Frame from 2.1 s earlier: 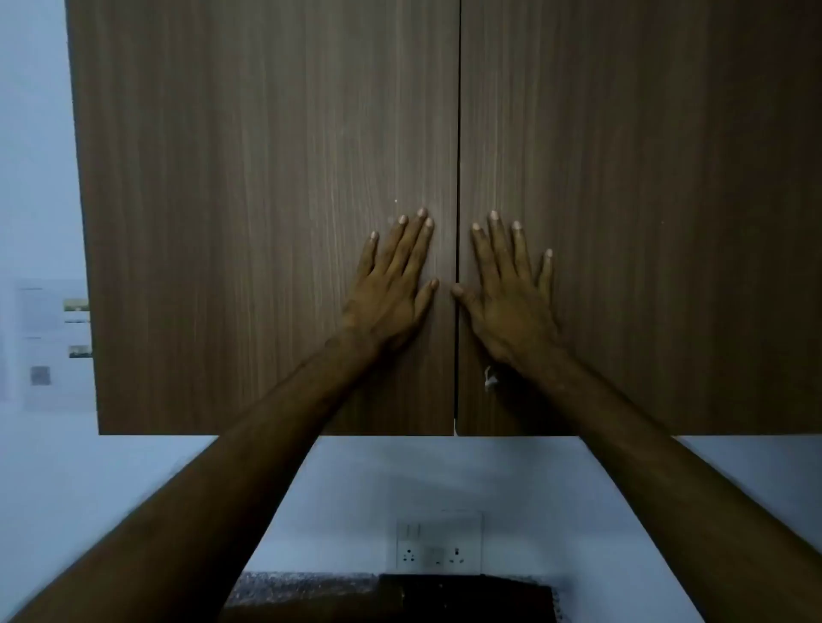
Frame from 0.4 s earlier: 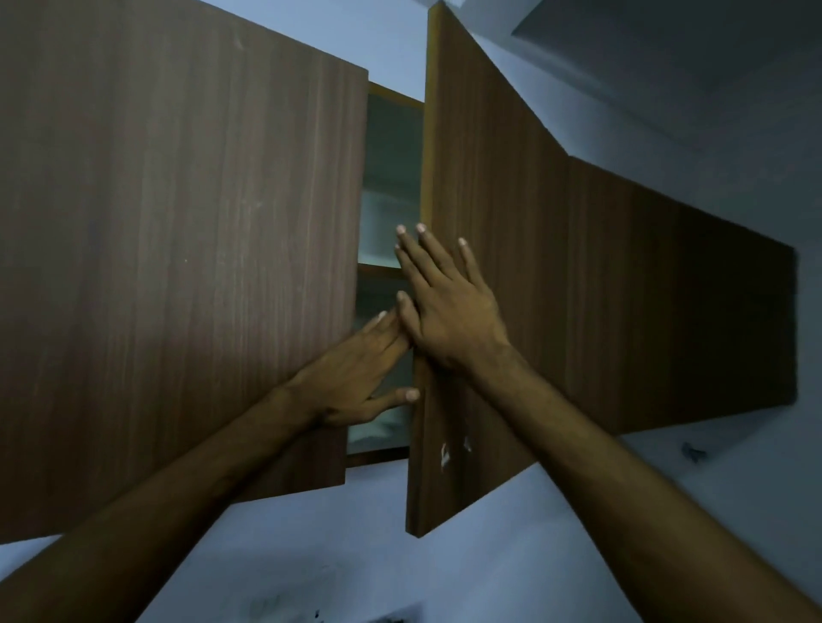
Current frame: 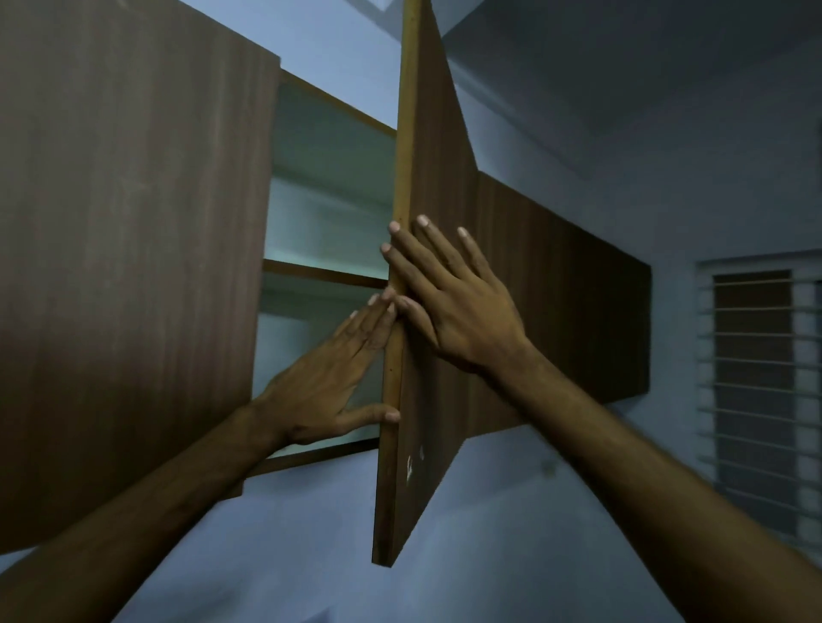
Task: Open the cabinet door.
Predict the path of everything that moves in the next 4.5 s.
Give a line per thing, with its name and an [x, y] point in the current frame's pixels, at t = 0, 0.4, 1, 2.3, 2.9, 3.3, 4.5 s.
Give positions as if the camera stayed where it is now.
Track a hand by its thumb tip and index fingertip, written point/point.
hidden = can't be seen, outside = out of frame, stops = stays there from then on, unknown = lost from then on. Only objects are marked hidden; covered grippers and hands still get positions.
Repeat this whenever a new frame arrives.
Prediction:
wooden cabinet door with key lock: [434, 289] [518, 293] [571, 299] [508, 299] [508, 299] [508, 299] hidden
plain wooden cabinet door: [135, 263] [135, 263] [135, 263] [135, 263] outside [37, 194] hidden
left hand: [406, 403]/[390, 296] [591, 432]/[553, 303] [662, 414]/[637, 339] [235, 342]/[255, 290] unknown
right hand: [399, 295]/[395, 242] [558, 289]/[563, 252] [651, 356]/[676, 298] [244, 383]/[292, 336] [204, 388]/[258, 346] [258, 395]/[274, 359] unknown

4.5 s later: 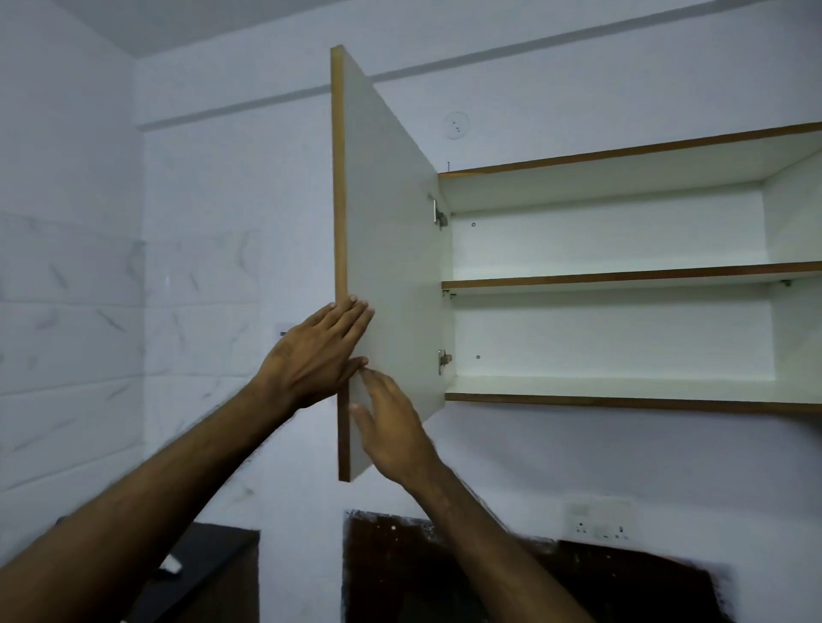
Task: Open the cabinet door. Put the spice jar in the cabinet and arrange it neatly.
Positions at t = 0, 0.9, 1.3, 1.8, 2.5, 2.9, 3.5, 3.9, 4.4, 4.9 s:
plain wooden cabinet door: [392, 276] [338, 327] stops
steel-lidded black pepper jar: hidden outside outside outside [515, 378] [510, 368] [496, 361] stops
left hand: [371, 352]/[371, 301] [472, 539]/[477, 485] outside/[491, 589] [470, 614]/[471, 579] [517, 376]/[505, 351] [509, 367]/[503, 345] [491, 368]/[485, 342] [485, 368]/[474, 337] [492, 379]/[482, 354] [508, 515]/[498, 476]
right hand: [353, 398]/[363, 364] [498, 563]/[499, 520] outside/[502, 618] outside/[487, 615] [507, 362]/[508, 348] [511, 361]/[507, 346] [495, 354]/[493, 341] [491, 356]/[493, 335] [489, 375]/[497, 353] [502, 498]/[502, 470]

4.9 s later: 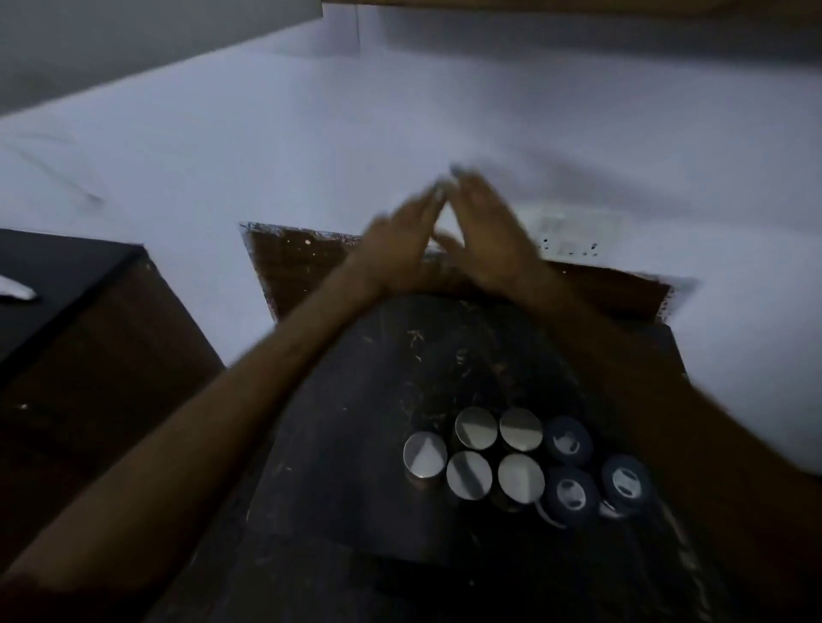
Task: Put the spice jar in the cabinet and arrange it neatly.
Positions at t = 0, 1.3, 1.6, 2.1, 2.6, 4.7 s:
steel-lidded red chilli powder jar: [425, 459] outside outside outside outside hidden
steel-lidded cinnamon jar: [469, 478] outside outside outside outside hidden
steel-lidded cloves jar: [475, 430] hidden hidden hidden hidden [493, 418]
left hand: [445, 261]/[438, 193] outside outside outside outside [489, 433]/[494, 369]
right hand: [439, 232]/[447, 181] outside outside outside outside [486, 448]/[481, 390]

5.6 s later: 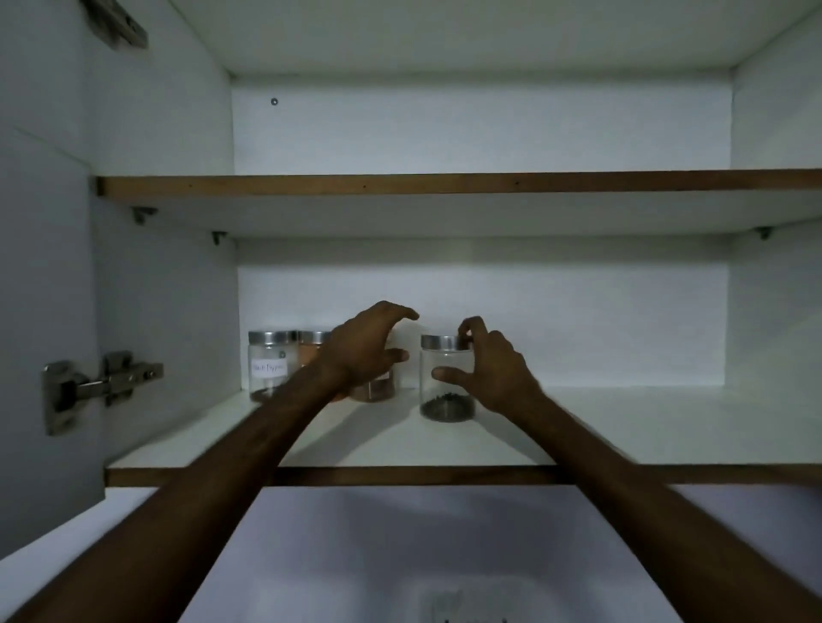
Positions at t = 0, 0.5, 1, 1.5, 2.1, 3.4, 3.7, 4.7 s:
steel-lidded cloves jar: [447, 378] [427, 367] [418, 365] [418, 372] stops
steel-lidded brown spice jar: hidden hidden hidden outside outside [470, 381] [502, 371] [477, 365]
steel-lidded green fennel jar: outside outside outside outside outside [558, 371] [555, 380] [514, 368]
left hand: [408, 352]/[415, 311] [370, 383]/[373, 328] [372, 383]/[373, 325] [386, 552]/[398, 504] outside [449, 373]/[484, 323] [479, 357]/[502, 325] [465, 365]/[468, 323]
right hand: [430, 372]/[458, 339] [418, 362]/[434, 328] [406, 364]/[417, 327] [405, 550]/[440, 488] outside [535, 340]/[563, 316] [532, 352]/[558, 332] [518, 357]/[507, 327]

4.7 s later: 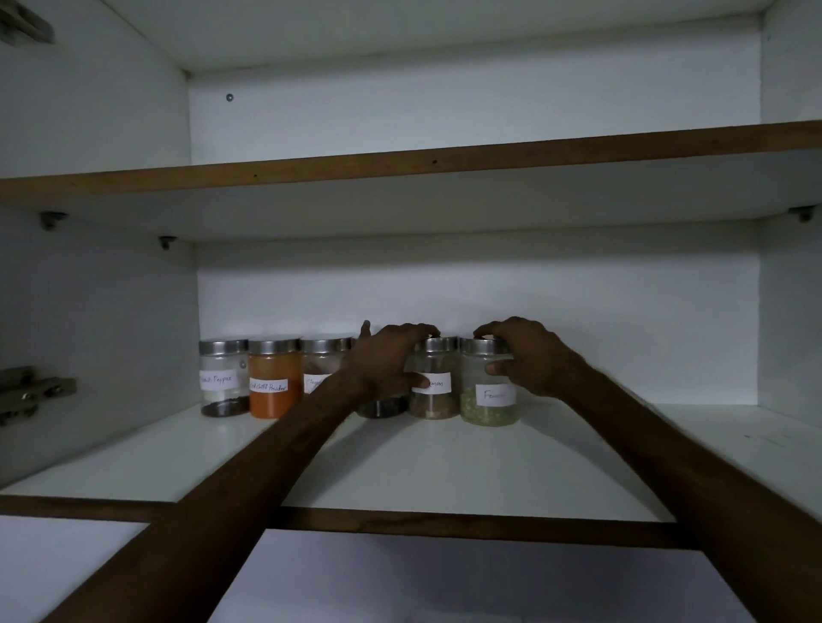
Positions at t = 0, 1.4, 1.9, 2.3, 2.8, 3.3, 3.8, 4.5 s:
blue-lidded tan powder jar: outside outside outside outside outside outside [653, 519] [549, 382]
left hand: [427, 379]/[433, 330] [222, 394]/[194, 338] [223, 398]/[185, 348] [200, 619]/[220, 511] outside outside [627, 512]/[575, 385] [478, 388]/[478, 330]
right hand: [487, 369]/[477, 335] [383, 410]/[355, 387] [290, 418]/[265, 396] outside/[218, 546] outside outside [654, 516]/[623, 388] [538, 395]/[553, 357]

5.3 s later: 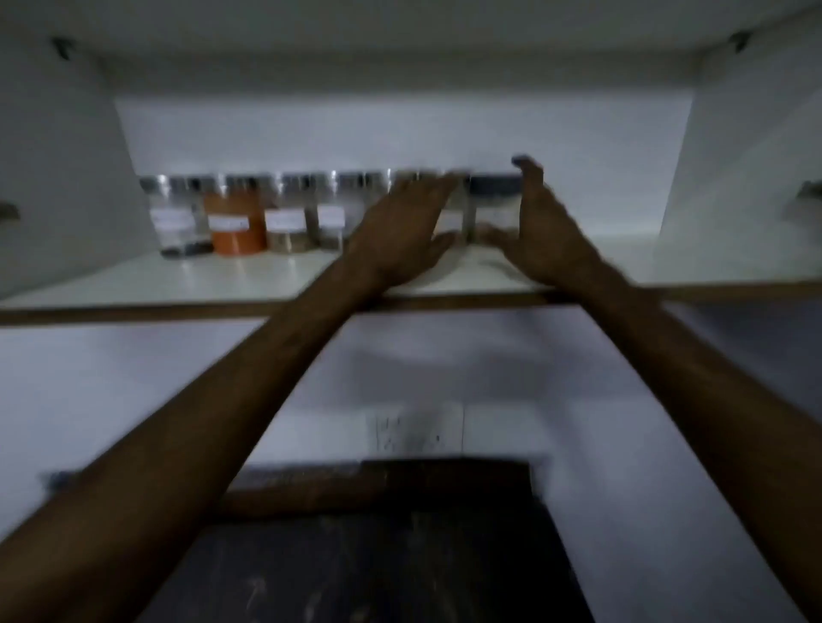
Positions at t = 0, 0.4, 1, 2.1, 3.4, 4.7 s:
blue-lidded dark seed jar: outside outside outside [574, 212] hidden [517, 184]
blue-lidded garam masala jar: outside outside outside outside outside [660, 377]
left hand: [456, 232]/[452, 174] outside/[410, 552] outside [506, 208]/[511, 148] [520, 581]/[530, 513] [649, 443]/[608, 231]
right hand: [475, 230]/[519, 164] [411, 600]/[435, 531] outside [569, 219]/[586, 178] [527, 583]/[532, 535] [712, 368]/[726, 273]

